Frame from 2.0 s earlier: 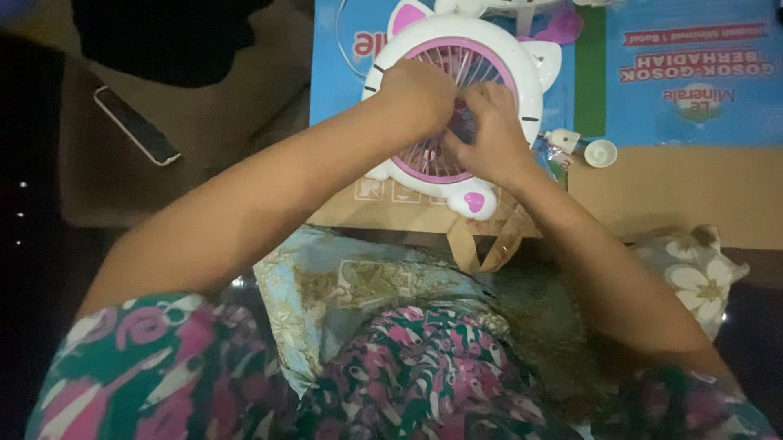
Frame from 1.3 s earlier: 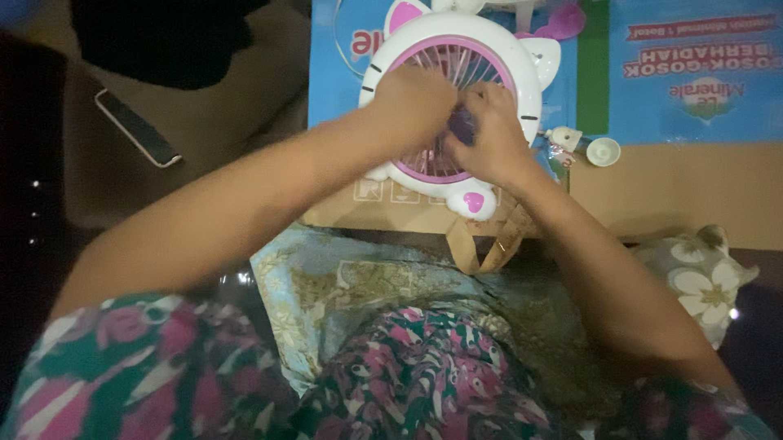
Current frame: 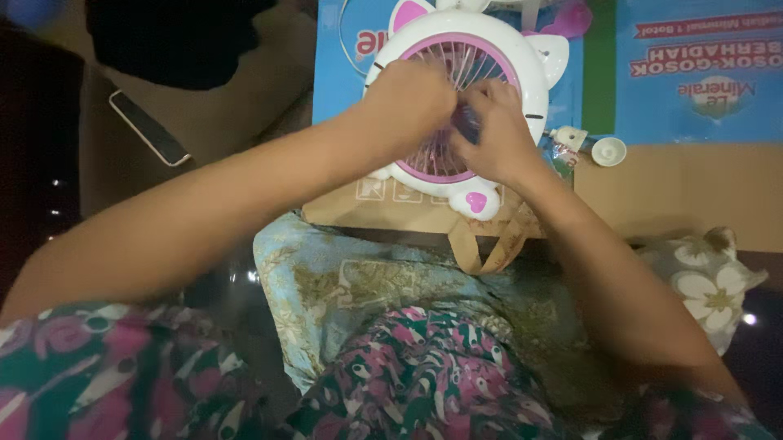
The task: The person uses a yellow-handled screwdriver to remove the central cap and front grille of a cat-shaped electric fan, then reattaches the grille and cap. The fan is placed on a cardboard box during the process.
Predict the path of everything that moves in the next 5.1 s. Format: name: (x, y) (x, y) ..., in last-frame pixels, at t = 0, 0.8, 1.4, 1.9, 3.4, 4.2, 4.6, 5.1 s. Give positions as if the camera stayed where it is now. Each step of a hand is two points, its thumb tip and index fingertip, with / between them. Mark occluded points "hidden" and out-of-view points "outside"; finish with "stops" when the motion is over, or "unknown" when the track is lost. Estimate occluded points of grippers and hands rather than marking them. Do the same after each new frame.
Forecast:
left hand: (424, 116)/(426, 106) (427, 122)/(422, 112) (413, 121)/(407, 91) (422, 116)/(432, 97) (435, 120)/(432, 106) (451, 132)/(459, 117) (417, 107)/(418, 90) (430, 121)/(427, 105)

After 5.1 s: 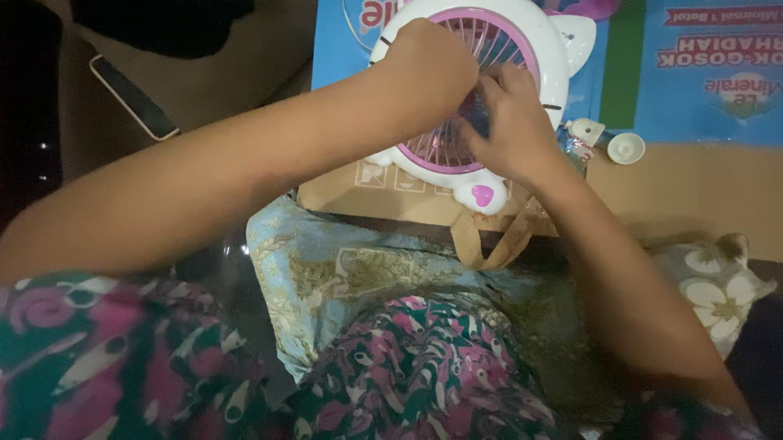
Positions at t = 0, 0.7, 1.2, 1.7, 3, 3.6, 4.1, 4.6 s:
yellow-handled screwdriver: hidden hidden hidden (324, 55) (305, 41) (295, 48) (301, 50) (301, 50)
cat-shaped front fan cover with pink grille: (462, 92) (456, 96) (448, 99) (443, 93) (441, 79) (439, 66) (438, 76) (434, 75)
left hand: (443, 106)/(441, 89) (445, 102)/(447, 79) (415, 90)/(417, 73) (358, 58)/(336, 74) (347, 38)/(330, 65) (337, 39)/(321, 66) (343, 46)/(328, 70) (348, 46)/(327, 69)
right hand: (462, 127)/(474, 74) (461, 130)/(467, 85) (459, 134)/(462, 93) (434, 105)/(440, 88) (479, 123)/(505, 75) (558, 108)/(556, 104) (481, 108)/(487, 85) (452, 90)/(458, 78)

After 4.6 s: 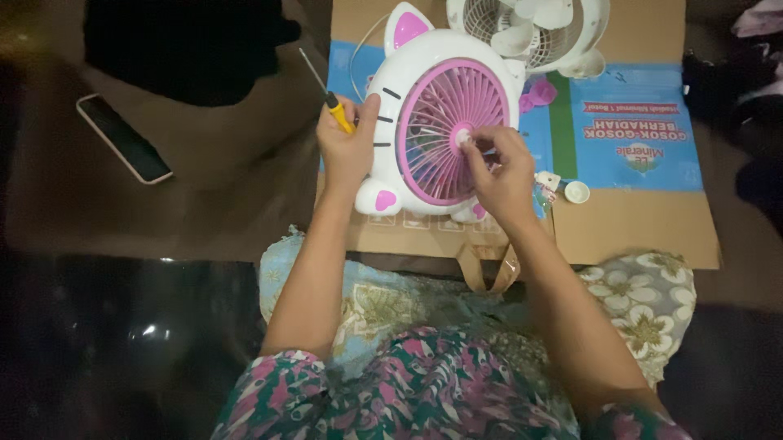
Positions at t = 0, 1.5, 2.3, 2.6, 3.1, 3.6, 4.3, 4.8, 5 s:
yellow-handled screwdriver: (332, 100) (338, 85) (289, 88) (291, 102) (296, 111) (306, 116) (346, 90) stops
cat-shaped front fan cover with pink grille: (450, 132) (483, 89) (410, 148) (396, 168) (401, 177) (401, 179) (389, 176) stops
white rear fan housing with blades: (527, 12) (527, 12) (527, 12) (527, 12) (520, 4) (542, 1) (480, 92) (469, 91) (469, 90)
left hand: (375, 102)/(353, 118) (356, 79)/(372, 83) (317, 97)/(327, 87) (323, 117)/(319, 117) (330, 123)/(318, 129) (335, 129)/(311, 135) (381, 83)/(369, 102) (371, 84)/(363, 103) (371, 84)/(364, 104)
right hand: (465, 145)/(471, 136) (535, 152)/(577, 134) (435, 237)/(434, 229) (419, 249)/(426, 216) (555, 57)/(540, 63) (549, 89)/(543, 77) (506, 173)/(496, 161) (545, 146)/(578, 110) (500, 106)/(510, 42)

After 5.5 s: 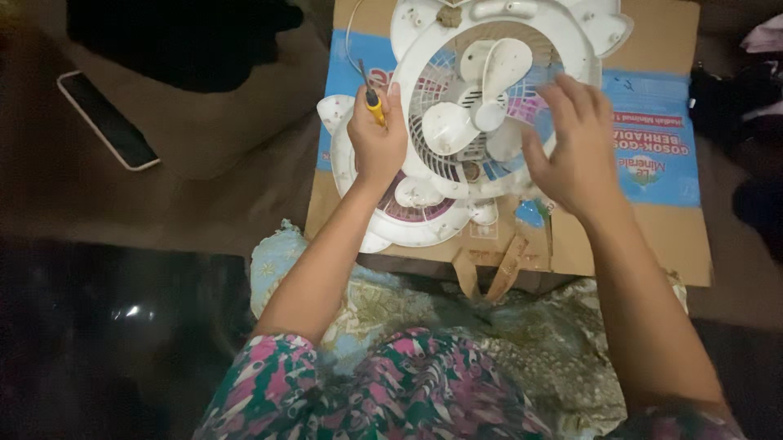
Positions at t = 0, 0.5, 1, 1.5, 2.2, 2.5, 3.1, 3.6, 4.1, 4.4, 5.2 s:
yellow-handled screwdriver: (372, 97) (375, 103) (379, 104) (380, 104) (389, 104) (389, 108) (395, 111) (390, 114) (389, 113) (389, 123) (403, 128)
white rear fan housing with blades: (493, 103) (495, 106) (496, 105) (496, 105) (496, 103) (498, 104) (488, 88) (489, 95) (498, 111) (514, 123) (512, 130)
left hand: (396, 91)/(386, 110) (399, 92)/(388, 113) (402, 95)/(390, 115) (403, 93)/(392, 115) (411, 95)/(397, 111) (410, 96)/(395, 115) (408, 100)/(399, 106) (404, 105)/(396, 107) (407, 100)/(395, 115) (410, 105)/(398, 122) (422, 113)/(412, 114)
right hand: (529, 133)/(545, 88) (505, 153)/(516, 131) (538, 126)/(523, 83) (512, 151)/(522, 131) (495, 136)/(521, 122) (473, 129)/(518, 103) (470, 115)/(498, 90) (470, 113)/(500, 102) (490, 135)/(528, 90) (490, 158)/(511, 121) (496, 156)/(510, 132)

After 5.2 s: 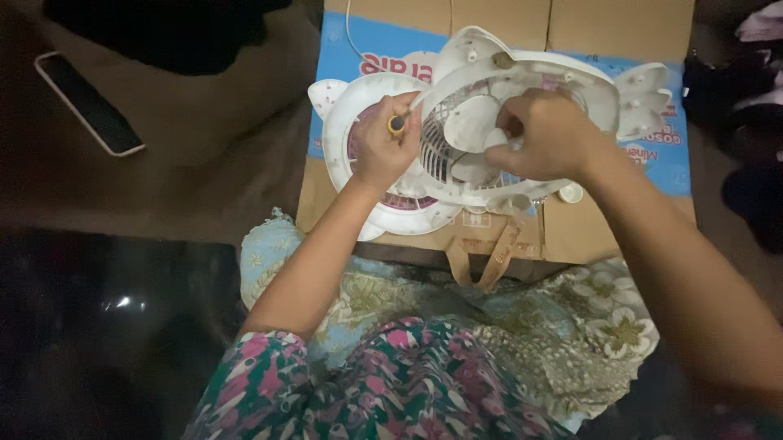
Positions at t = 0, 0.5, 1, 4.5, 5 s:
yellow-handled screwdriver: (398, 123) (394, 139) (511, 59) (481, 104) (480, 105)
white rear fan housing with blades: (511, 128) (496, 110) (520, 97) (502, 98) (498, 98)
left hand: (418, 108)/(407, 109) (422, 128)/(405, 132) (512, 91)/(496, 70) (518, 117)/(486, 108) (514, 117)/(485, 111)
right hand: (493, 152)/(507, 127) (504, 159)/(496, 149) (485, 163)/(483, 142) (506, 63)/(540, 21) (548, 41)/(549, 31)

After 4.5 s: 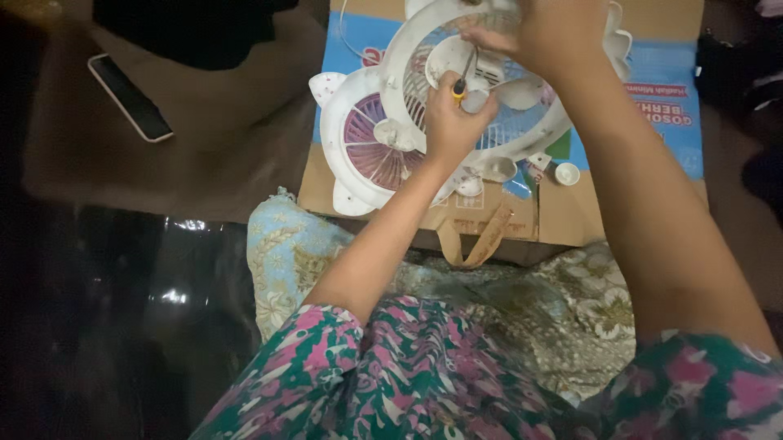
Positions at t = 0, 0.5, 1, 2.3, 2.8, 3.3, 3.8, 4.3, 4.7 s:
yellow-handled screwdriver: (460, 86) (459, 87) (459, 90) (377, 67) (389, 49) (402, 52) (475, 25) (561, 172) (521, 156)
white rear fan housing with blades: (480, 79) (477, 80) (479, 80) (488, 77) (493, 71) (497, 70) (492, 71) (474, 59) (460, 50)
left hand: (497, 97)/(465, 90) (493, 97)/(464, 93) (496, 101)/(464, 98) (397, 68)/(379, 59) (400, 57)/(389, 49) (412, 64)/(403, 53) (407, 59)/(400, 29) (376, 55)/(381, 35) (362, 64)/(361, 40)
right hand: (481, 44)/(513, 1) (525, 22)/(525, 13) (527, 23)/(522, 9) (525, 33)/(528, 15) (550, 20)/(550, 25) (406, 67)/(417, 42) outside (561, 156)/(567, 144) (529, 164)/(527, 141)

